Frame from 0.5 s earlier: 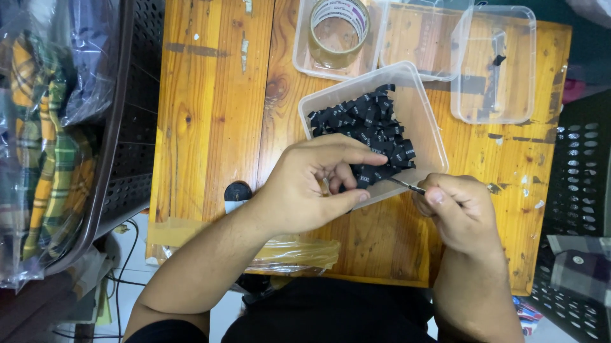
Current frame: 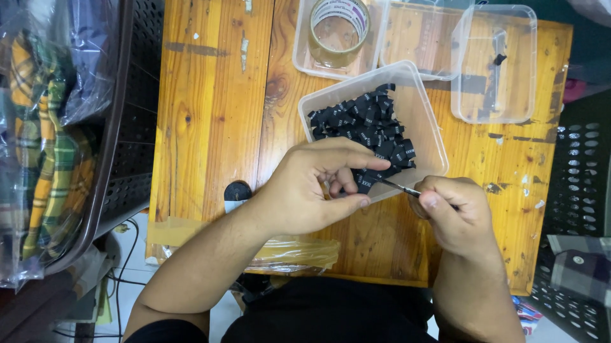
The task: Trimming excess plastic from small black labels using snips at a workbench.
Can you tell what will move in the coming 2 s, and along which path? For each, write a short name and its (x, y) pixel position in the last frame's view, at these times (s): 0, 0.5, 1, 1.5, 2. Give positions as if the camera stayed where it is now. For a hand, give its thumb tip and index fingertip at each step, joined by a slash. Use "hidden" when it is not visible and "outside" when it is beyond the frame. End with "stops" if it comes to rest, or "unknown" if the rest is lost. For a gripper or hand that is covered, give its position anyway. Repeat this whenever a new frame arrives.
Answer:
black label strip: (364, 180) (363, 182) (363, 184) (351, 195) (351, 195)
left hand: (369, 199)/(386, 166) (367, 200)/(384, 167) (368, 200)/(386, 163) (363, 180)/(366, 174) (365, 169)/(361, 171)
right hand: (418, 193)/(425, 222) (419, 192)/(426, 221) (416, 191)/(423, 219) (429, 192)/(431, 219) (434, 189)/(448, 215)

